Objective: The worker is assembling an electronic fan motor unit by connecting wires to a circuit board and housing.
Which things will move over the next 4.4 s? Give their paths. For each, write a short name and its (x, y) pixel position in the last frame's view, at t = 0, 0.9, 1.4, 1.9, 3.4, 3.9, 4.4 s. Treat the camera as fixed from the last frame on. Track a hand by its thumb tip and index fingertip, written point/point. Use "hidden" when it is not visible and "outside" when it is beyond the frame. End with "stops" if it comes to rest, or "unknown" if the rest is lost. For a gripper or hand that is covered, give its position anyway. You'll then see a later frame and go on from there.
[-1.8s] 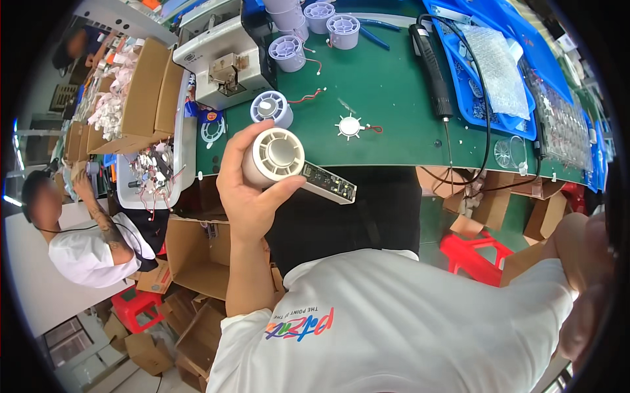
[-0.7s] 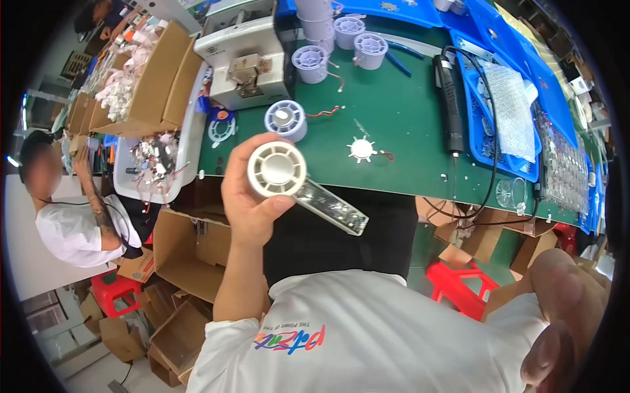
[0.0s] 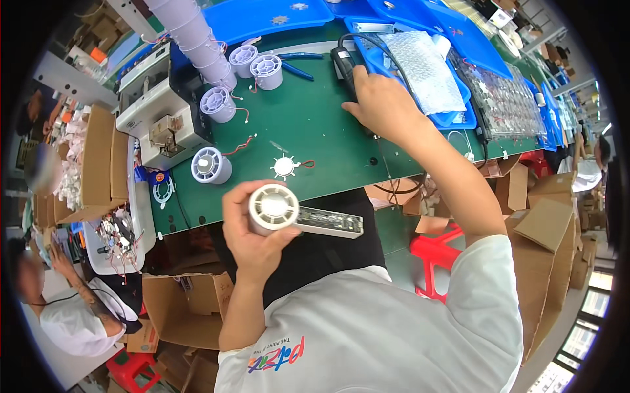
white handheld fan housing: (285, 210) (294, 182) (296, 185) hidden hidden hidden (292, 185)
narrow black circuit board: (330, 220) (331, 168) (334, 178) hidden hidden hidden (333, 178)
black electric screwdriver: (349, 81) (529, 152) (490, 141) hidden (473, 138) (471, 142) (472, 154)
left hand: (303, 228)/(255, 183) (307, 194)/(277, 159) (309, 204)/(285, 164) unknown
right hand: (358, 100)/(365, 85) (597, 177)/(584, 103) unknown

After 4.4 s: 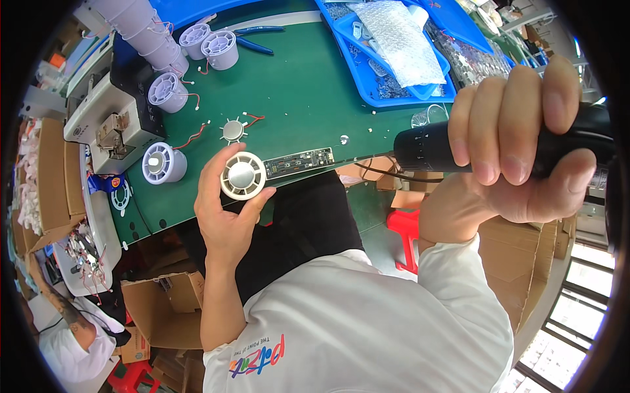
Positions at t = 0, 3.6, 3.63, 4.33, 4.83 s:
black electric screwdriver: (492, 142) (456, 125) (457, 127) (514, 127) (578, 178)
left hand: (271, 191)/(241, 150) (275, 188)/(245, 147) (275, 189)/(245, 147) (286, 174)/(282, 155) (364, 83)/(366, 76)

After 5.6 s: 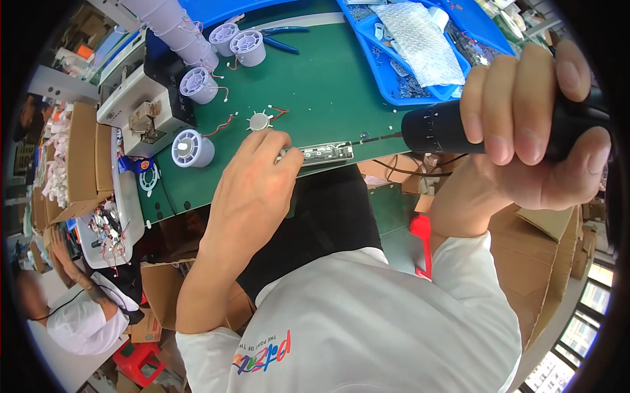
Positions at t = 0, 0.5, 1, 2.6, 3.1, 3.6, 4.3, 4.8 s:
white handheld fan housing: (303, 160) (306, 158) (299, 156) (290, 160) (291, 159) (281, 152) (341, 152) (262, 160)
narrow black circuit board: (324, 153) (326, 151) (322, 144) (325, 148) (325, 148) (325, 146) (345, 145) hidden
black electric screwdriver: (497, 126) (497, 125) (508, 128) hidden (413, 102) (457, 111) (549, 155) (549, 129)
left hand: (288, 170)/(290, 164) (288, 165)/(291, 160) (285, 162)/(290, 152) (293, 164)/(292, 144) (294, 164)/(293, 145) (298, 159)/(294, 157) (347, 117)/(347, 104) (343, 151)/(349, 149)
right hand: (586, 184)/(574, 77) (586, 176)/(558, 61) unknown

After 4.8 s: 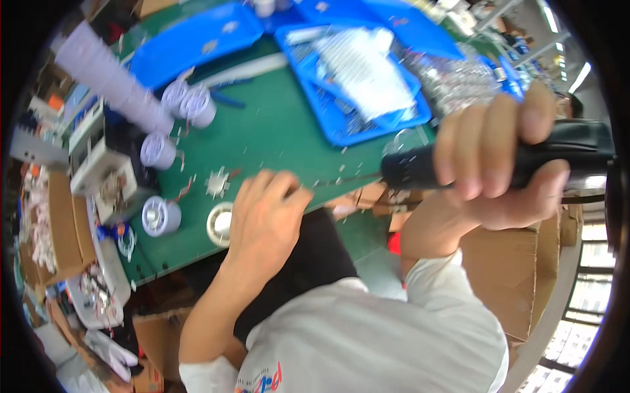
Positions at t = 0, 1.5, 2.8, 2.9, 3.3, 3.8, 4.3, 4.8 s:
white handheld fan housing: (223, 224) (228, 226) (222, 220) (223, 221) (268, 217) (242, 222) (233, 231) (246, 228)
narrow black circuit board: hidden hidden (308, 199) (303, 201) (286, 206) (277, 206) (263, 216) (271, 214)
black electric screwdriver: (487, 160) (524, 178) (507, 178) (508, 179) (502, 171) (290, 121) (300, 129) (300, 129)
left hand: (298, 201)/(303, 199) (306, 183)/(301, 182) (297, 184)/(294, 183) (301, 179)/(297, 178) (313, 137)/(310, 113) (248, 230)/(245, 203) (244, 232)/(239, 210) (251, 231)/(249, 213)
right hand: (553, 187)/(538, 127) (568, 203)/(567, 157) (554, 206)/(553, 159) (554, 205)/(553, 159) (538, 176)/(528, 133) (268, 120)/(281, 106) (305, 169)/(301, 153) (311, 235)/(304, 216)

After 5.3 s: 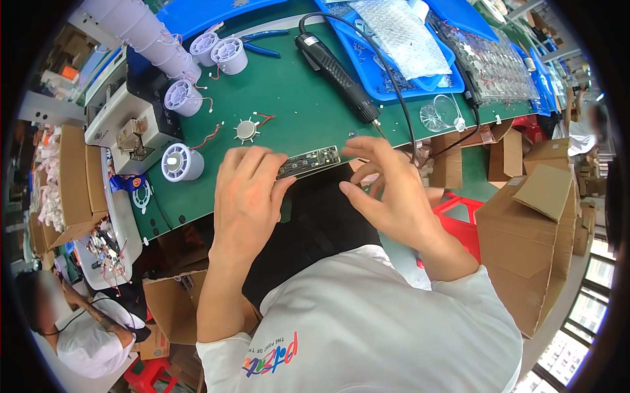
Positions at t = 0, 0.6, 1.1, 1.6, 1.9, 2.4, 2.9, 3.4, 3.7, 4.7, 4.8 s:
white handheld fan housing: (282, 174) (286, 175) (285, 176) (284, 175) (282, 175) (283, 174) (277, 173) (288, 177) (290, 174) (260, 152) (259, 151)
narrow black circuit board: (310, 161) (312, 164) (313, 165) (312, 163) (312, 163) (313, 163) (313, 163) (314, 164) (315, 162) (306, 170) (302, 174)
left hand: (285, 181)/(286, 162) (286, 182)/(288, 160) (285, 181)/(289, 161) (285, 179)/(287, 160) (284, 179)/(285, 161) (283, 179)/(284, 160) (288, 179)/(288, 158) (284, 176)/(286, 165) (283, 172)/(286, 164) (278, 199)/(270, 194) (289, 194)/(281, 193)
right hand: (355, 187)/(352, 147) (349, 205)/(351, 155) (353, 209)/(357, 157) (356, 206)/(360, 152) (361, 203)/(362, 151) (367, 197)/(365, 146) (346, 175)/(339, 148) (343, 172)/(335, 153) (342, 172)/(334, 153) (318, 185)/(318, 165) (315, 190)/(313, 170)

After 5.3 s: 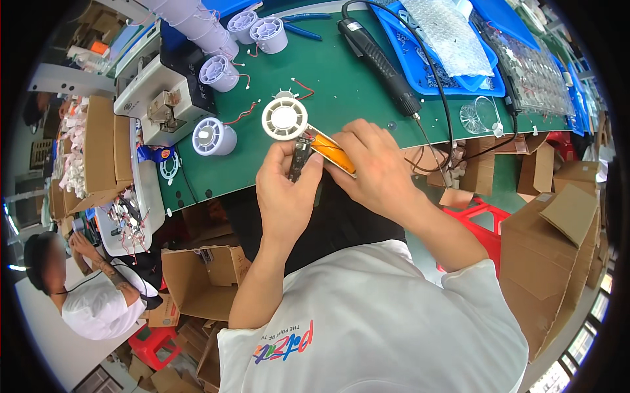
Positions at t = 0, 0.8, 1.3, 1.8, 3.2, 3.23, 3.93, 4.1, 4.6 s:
narrow black circuit board: (299, 160) (304, 164) (314, 158) (307, 187) (311, 191) stops
blue-handled cutting pliers: (300, 25) (300, 25) (300, 25) (300, 25) (346, 158) stops
left hand: (318, 156)/(309, 149) (308, 167)/(323, 161) (308, 166)/(316, 155) (313, 166)/(323, 148) (310, 168)/(322, 153) stops
right hand: (342, 165)/(339, 138) (346, 152)/(341, 118) (345, 150)/(339, 120) (322, 41)/(320, 17) (368, 163)/(350, 142) (368, 163)/(350, 142) (370, 159)/(355, 141) stops

